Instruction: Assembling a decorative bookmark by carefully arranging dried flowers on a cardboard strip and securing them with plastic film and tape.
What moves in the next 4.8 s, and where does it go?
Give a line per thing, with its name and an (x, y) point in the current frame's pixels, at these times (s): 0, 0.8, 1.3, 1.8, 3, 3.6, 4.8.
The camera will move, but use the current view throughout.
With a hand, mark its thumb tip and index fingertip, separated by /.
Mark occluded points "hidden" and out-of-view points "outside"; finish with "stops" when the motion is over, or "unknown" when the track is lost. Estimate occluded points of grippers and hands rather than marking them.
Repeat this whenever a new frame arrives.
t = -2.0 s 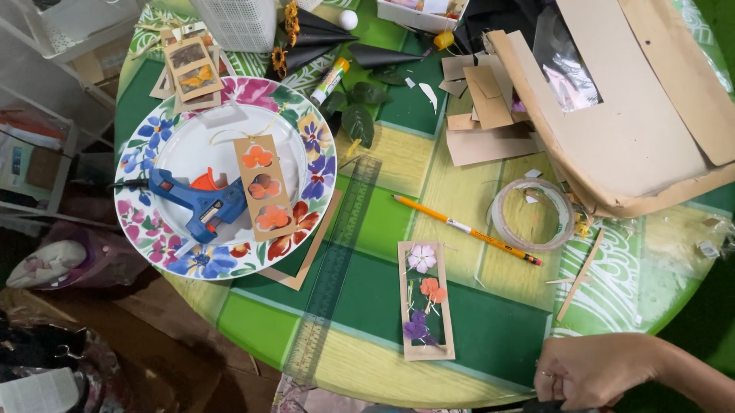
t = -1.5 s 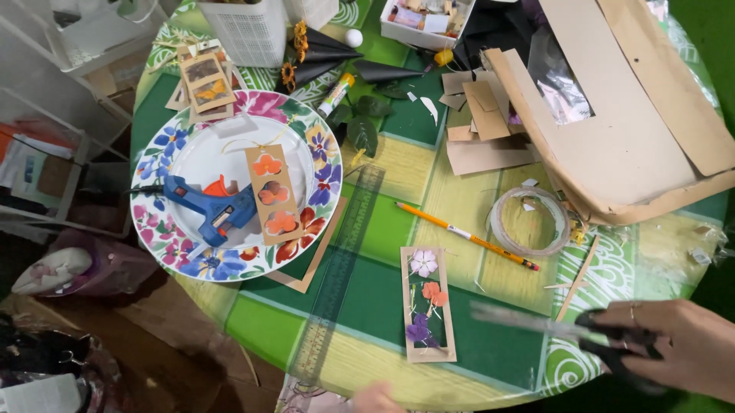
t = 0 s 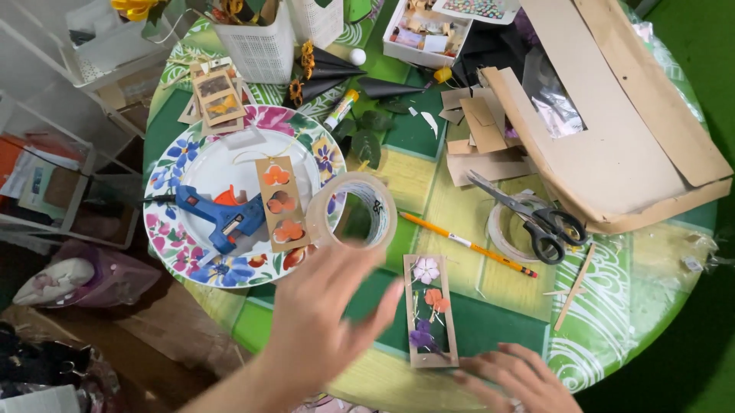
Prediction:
left hand: (406, 284)/(389, 255) (409, 359)/(409, 342) (396, 352)/(402, 329) (406, 362)/(405, 349) (422, 362)/(418, 351) (425, 351)/(425, 342) (448, 272)/(462, 268)
right hand: (466, 407)/(453, 369) (466, 367)/(452, 359) (481, 362)/(466, 348) (479, 366)/(461, 366) (475, 350)/(462, 366) (477, 335)/(467, 370) (467, 334)/(486, 349)

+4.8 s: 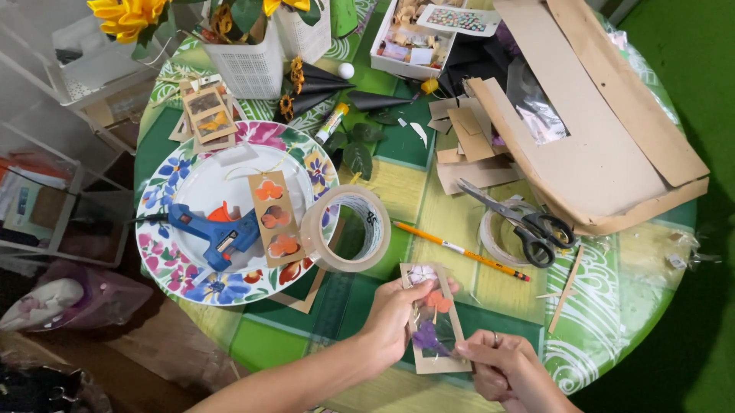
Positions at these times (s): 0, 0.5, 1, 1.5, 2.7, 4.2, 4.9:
cardboard bookmark with white, orange and purple flowers: (434, 318) (436, 318) (438, 315) (442, 305) (466, 245) (460, 337) (457, 330)
strip of clear tape: (439, 329) (440, 327) (442, 321) (443, 310) (468, 256) (465, 330) (463, 329)
left hand: (435, 284)/(449, 279) (435, 281)/(447, 279) (434, 273)/(450, 274) (437, 257)/(450, 262) (474, 210)/(491, 197) (480, 301)/(490, 310) (481, 299)/(457, 318)
right hand: (457, 344)/(476, 359) (457, 341)/(471, 357) (461, 334)/(474, 349) (465, 318)/(476, 334) (486, 297)/(480, 310) (516, 271)/(496, 274) (491, 295)/(504, 291)

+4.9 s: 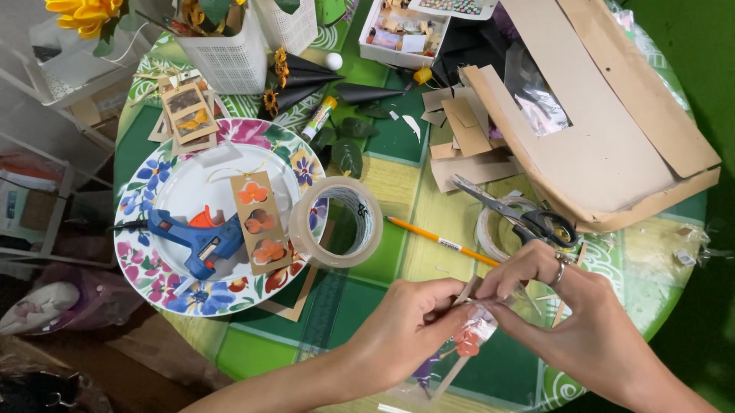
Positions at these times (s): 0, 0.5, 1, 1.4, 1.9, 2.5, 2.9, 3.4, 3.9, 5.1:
cardboard bookmark with white, orange and purple flowers: (452, 342) (448, 348) (454, 348) (448, 351) (440, 346) (467, 321) (477, 310) (461, 339) (448, 364) (455, 363)
strip of clear tape: (457, 344) (452, 345) (458, 344) (458, 342) (439, 348) (466, 320) (482, 312) (461, 335) (453, 364) (454, 365)
left hand: (477, 309)/(451, 331) (472, 313)/(455, 330) (477, 320)/(487, 331) (469, 317)/(469, 335) (465, 313)/(438, 335) (438, 355)/(441, 345) (432, 360)/(434, 349) (406, 358)/(402, 369) (395, 386)/(379, 395) outside/(389, 377)
right hand: (487, 307)/(501, 303) (503, 284)/(488, 278) (505, 281)/(491, 278) (514, 275)/(504, 225) (474, 312)/(467, 294) (511, 280)/(511, 278) (527, 271)/(528, 265) (531, 320)/(524, 322) (506, 355)/(495, 341) (512, 345)/(501, 321)

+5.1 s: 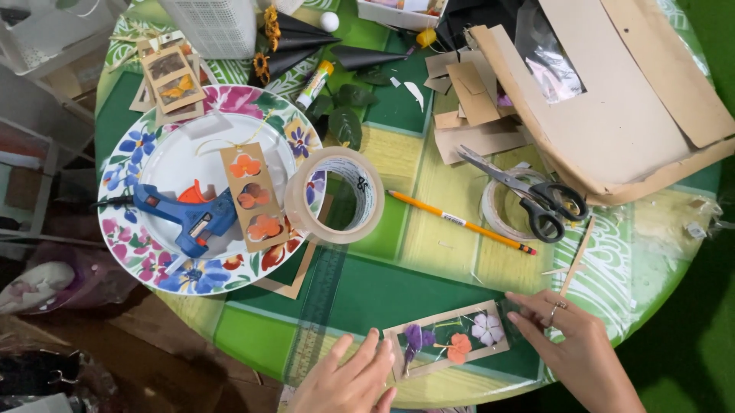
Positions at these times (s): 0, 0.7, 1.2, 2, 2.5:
strip of clear tape: (456, 341) (505, 316) stops
left hand: (397, 391)/(390, 353) (475, 347)/(496, 325) (473, 348)/(489, 326) (453, 312)/(468, 288) (399, 403)/(408, 374)
right hand: (516, 320)/(505, 296) (510, 323)/(505, 292) (516, 319)/(511, 290) (531, 328)/(530, 291) (427, 371)/(438, 371)

